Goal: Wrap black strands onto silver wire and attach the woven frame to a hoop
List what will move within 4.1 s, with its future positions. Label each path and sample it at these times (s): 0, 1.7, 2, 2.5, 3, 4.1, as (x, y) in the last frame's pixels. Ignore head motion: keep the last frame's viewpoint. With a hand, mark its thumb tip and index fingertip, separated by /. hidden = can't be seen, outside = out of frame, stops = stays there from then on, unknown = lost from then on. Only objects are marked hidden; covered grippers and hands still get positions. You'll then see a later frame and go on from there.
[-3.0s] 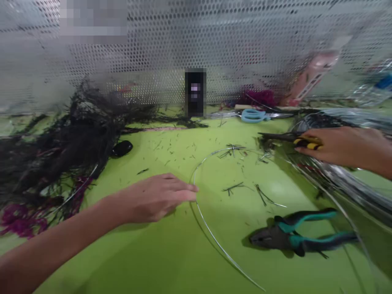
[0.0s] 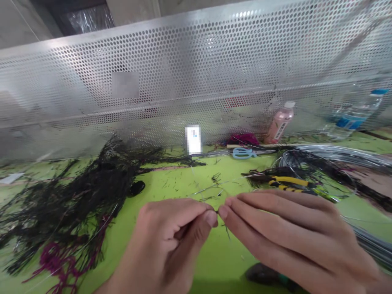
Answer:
thin binding wire: hidden hidden hidden (220, 229) hidden (205, 186)

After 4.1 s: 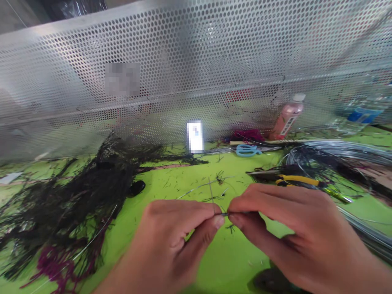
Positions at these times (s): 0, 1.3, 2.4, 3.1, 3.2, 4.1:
silver wire hoop: (225, 214) (229, 229) (225, 230) (242, 222) (245, 224) (237, 231)
thin binding wire: (211, 193) (238, 229) (203, 208) (231, 183) (226, 177) (242, 232)
left hand: (224, 217)/(221, 236) (220, 227)/(222, 244) (218, 226)/(216, 267) (214, 234)/(238, 222) (217, 238)/(244, 228) (224, 234)/(232, 218)
right hand: (226, 227)/(221, 224) (255, 242)/(237, 221) unknown

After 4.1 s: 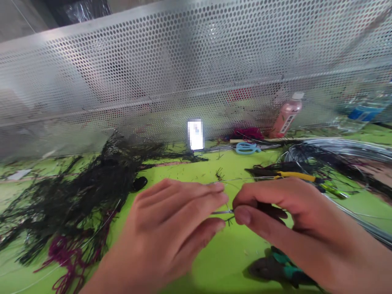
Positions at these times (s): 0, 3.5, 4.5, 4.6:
silver wire hoop: (227, 212) (216, 212) (222, 214) (218, 212)
thin binding wire: (232, 212) (213, 222) (214, 196) (204, 185)
left hand: (216, 214)/(223, 200) (208, 212)/(214, 214) (222, 212)/(213, 222) (222, 212)/(211, 230)

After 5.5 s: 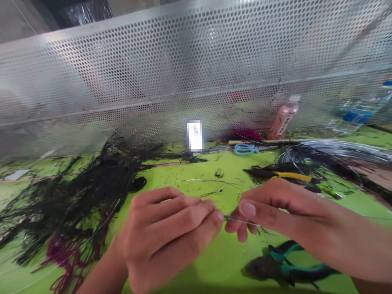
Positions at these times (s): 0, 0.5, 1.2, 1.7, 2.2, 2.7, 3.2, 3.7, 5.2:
silver wire hoop: (228, 217) (226, 213) (224, 215) (219, 206) (222, 210) (217, 208) (221, 212) (222, 210) (216, 210)
thin binding wire: (245, 222) (225, 248) (231, 254) (217, 199) (217, 184) (217, 219) (220, 209) (221, 208) (216, 207)
left hand: (217, 217)/(218, 221) (223, 216)/(221, 216) (228, 220)/(222, 216) (215, 207)/(217, 202) unknown
right hand: (243, 211)/(241, 232) (234, 207)/(232, 220) (226, 209)/(232, 235) (218, 212)/(234, 234) (215, 217)/(231, 235) (216, 212)/(230, 229) (217, 217)/(235, 232) (218, 219)/(238, 231) (208, 212)/(232, 234)

